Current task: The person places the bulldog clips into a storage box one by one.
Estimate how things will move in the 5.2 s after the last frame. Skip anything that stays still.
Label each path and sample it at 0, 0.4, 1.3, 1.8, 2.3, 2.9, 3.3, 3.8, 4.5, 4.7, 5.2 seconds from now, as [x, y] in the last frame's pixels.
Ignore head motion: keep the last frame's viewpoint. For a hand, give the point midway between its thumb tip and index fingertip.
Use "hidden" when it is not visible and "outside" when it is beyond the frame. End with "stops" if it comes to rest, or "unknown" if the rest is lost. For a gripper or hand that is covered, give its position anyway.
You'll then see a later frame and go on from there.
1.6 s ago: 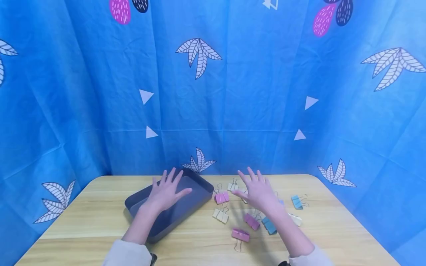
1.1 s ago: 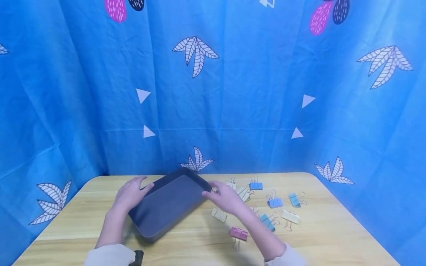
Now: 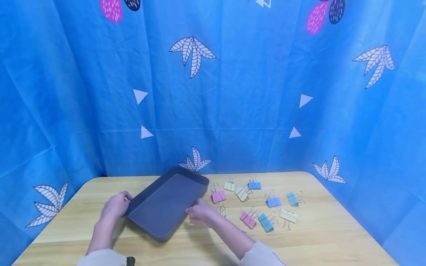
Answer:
dark gray storage box: [167, 203] [168, 203] [173, 201] [176, 200] [179, 200] stops
right hand: [187, 209] [189, 206] [198, 204] [201, 202] [204, 204] [203, 203] [210, 198] [226, 213] [236, 232] [235, 230] [235, 228]

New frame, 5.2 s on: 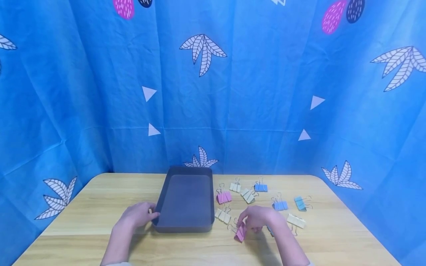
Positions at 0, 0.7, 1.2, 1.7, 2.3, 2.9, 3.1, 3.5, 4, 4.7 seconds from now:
pink bulldog clip: [240, 233] [241, 234] [241, 236] [241, 235] [239, 229] [234, 214] [229, 211] [218, 208] [206, 209] [199, 217]
right hand: [241, 230] [241, 231] [238, 235] [238, 232] [236, 225] [232, 211] [227, 207] [217, 205] [205, 206] [200, 214]

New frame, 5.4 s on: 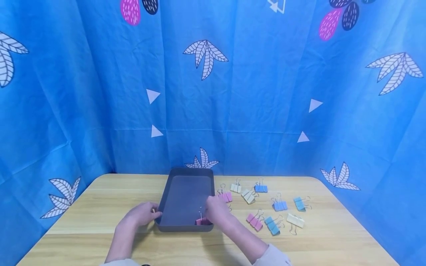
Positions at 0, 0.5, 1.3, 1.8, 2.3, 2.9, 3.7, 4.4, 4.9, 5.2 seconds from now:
pale yellow bulldog clip: [224, 217] [224, 217] [224, 217] [224, 217] [225, 213] [226, 212] [229, 205] [225, 197] [218, 193] [213, 192]
right hand: [206, 214] [209, 204] [227, 204] [228, 214] [224, 214] [226, 210] [229, 203] [223, 196] [218, 192] [213, 191]

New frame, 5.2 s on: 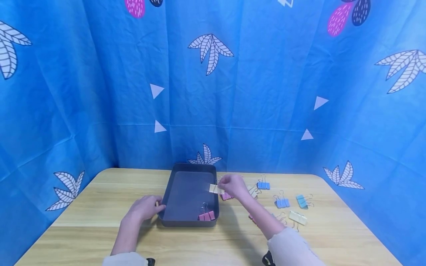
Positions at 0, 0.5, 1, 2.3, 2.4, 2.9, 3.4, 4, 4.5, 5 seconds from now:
pale yellow bulldog clip: [216, 189] [210, 191] [206, 201] [206, 209] stops
right hand: [216, 188] [209, 189] [205, 198] [205, 203] [205, 203] [208, 202] [213, 190] [223, 187] [230, 189] [225, 191]

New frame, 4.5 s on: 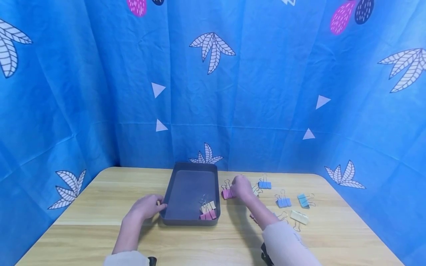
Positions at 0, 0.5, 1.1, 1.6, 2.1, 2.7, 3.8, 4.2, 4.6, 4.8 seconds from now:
pink bulldog clip: [228, 194] [227, 193] [227, 194] [228, 194] [229, 193] [229, 193] [227, 189] [224, 188] [219, 187] [216, 188]
right hand: [231, 188] [226, 190] [228, 190] [230, 190] [230, 189] [230, 189] [228, 184] [224, 183] [219, 182] [216, 182]

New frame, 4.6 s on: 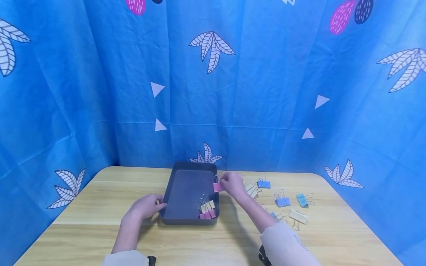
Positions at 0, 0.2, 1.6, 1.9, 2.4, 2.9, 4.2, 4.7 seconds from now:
pink bulldog clip: [218, 187] [216, 187] [207, 197] stops
right hand: [218, 181] [216, 182] [205, 192] [207, 195] [209, 193] [210, 186] [247, 194] [264, 207]

